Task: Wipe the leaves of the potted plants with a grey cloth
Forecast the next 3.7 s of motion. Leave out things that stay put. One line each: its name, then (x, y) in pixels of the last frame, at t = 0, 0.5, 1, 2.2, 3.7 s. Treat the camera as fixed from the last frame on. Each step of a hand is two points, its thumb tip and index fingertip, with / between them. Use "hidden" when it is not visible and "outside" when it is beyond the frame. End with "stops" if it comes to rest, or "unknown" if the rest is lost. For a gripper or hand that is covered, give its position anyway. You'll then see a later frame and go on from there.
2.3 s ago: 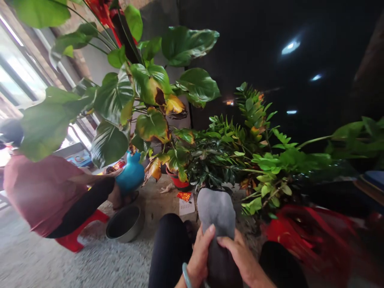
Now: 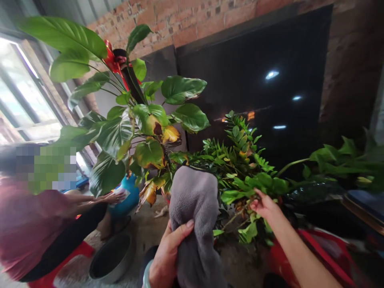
grey cloth: (195, 220) (217, 222) (217, 227) (204, 201) (195, 254)
left hand: (195, 222)/(189, 211) (218, 209)/(217, 202) (221, 216)/(222, 211) (206, 191)/(205, 186) (205, 239)/(206, 233)
right hand: (249, 188)/(255, 192) (241, 200)/(248, 202) (242, 203)/(248, 203) (243, 203)/(248, 204) (252, 209)/(251, 213)

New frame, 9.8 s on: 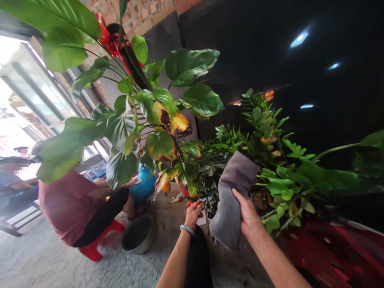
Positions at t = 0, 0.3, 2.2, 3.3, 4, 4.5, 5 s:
grey cloth: (232, 200) (224, 241) (215, 217) (231, 215) (219, 232) (226, 234) (233, 223)
left hand: (203, 208)/(203, 201) (203, 208)/(203, 201) (205, 208)/(206, 203) (206, 206)/(198, 196) (206, 197)/(207, 196) (215, 204)/(214, 205) (209, 202)/(209, 207)
right hand: (230, 192)/(230, 194) (226, 214)/(222, 217) (210, 205)/(209, 208) (229, 199)/(229, 201) (212, 216)/(215, 218) (222, 214)/(224, 219) (232, 207)/(233, 210)

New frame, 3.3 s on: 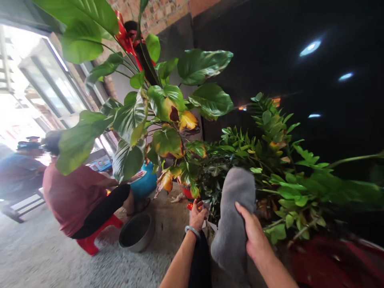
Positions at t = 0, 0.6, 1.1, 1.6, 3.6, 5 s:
grey cloth: (234, 220) (221, 237) (228, 239) (236, 228) (237, 200) (231, 244)
left hand: (207, 209)/(199, 198) (207, 200)/(209, 199) (217, 207)/(216, 208) (210, 204)/(210, 210) (208, 203)/(210, 210) unknown
right hand: (234, 202)/(232, 205) (215, 219)/(217, 222) (225, 218)/(226, 223) (235, 212)/(236, 215) (237, 196)/(237, 199) (231, 218)/(234, 217)

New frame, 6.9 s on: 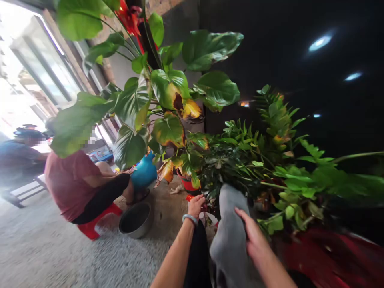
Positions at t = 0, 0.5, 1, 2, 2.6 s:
grey cloth: (231, 234) (218, 209) (221, 216) (220, 244) (213, 237)
left hand: (209, 196)/(207, 197) (208, 197)/(207, 199) (209, 196)/(207, 198) (221, 251)/(219, 243) (210, 254)/(206, 247)
right hand: (232, 205)/(233, 210) (220, 199)/(221, 201) (222, 203)/(222, 204) (223, 275)/(216, 255) (248, 187)/(250, 182)

